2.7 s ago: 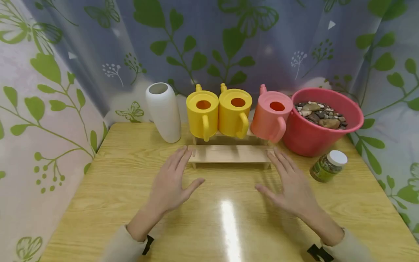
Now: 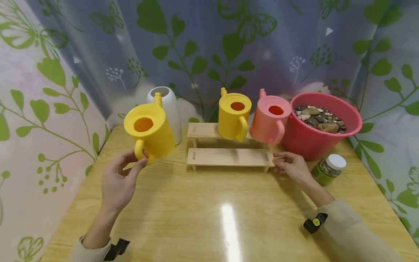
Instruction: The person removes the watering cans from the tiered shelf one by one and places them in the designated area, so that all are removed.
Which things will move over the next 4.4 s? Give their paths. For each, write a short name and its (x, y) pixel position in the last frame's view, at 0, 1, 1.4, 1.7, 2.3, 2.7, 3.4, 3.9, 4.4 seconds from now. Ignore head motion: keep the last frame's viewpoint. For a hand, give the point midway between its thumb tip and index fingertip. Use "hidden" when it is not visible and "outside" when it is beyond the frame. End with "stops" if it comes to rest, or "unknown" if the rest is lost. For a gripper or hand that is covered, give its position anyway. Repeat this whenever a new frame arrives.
yellow watering can: (150, 131) (134, 139) (143, 135) (145, 134) stops
left hand: (149, 154) (132, 153) (139, 147) (141, 146) (146, 127) (189, 128) (238, 132) (245, 132) (231, 132)

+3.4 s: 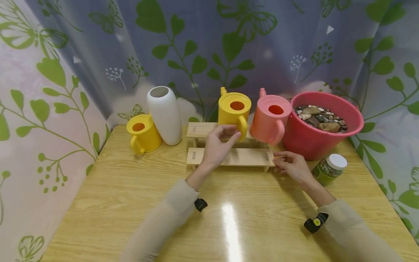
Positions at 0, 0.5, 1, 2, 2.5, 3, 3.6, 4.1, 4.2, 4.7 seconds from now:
yellow watering can: (234, 114) (234, 115) (230, 115) (178, 125) (120, 126) (96, 123) (105, 133) (113, 136) stops
left hand: (238, 131) (245, 131) (230, 132) (169, 146) (113, 147) (91, 139) (102, 143) (112, 147) (113, 147) (102, 137)

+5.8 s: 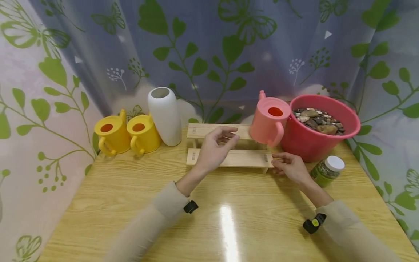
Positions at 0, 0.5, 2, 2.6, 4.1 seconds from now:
pink watering can: (270, 121) (270, 121) (232, 122) (156, 138) (84, 182)
left hand: (236, 134) (268, 134) (231, 141) (155, 162) (76, 196)

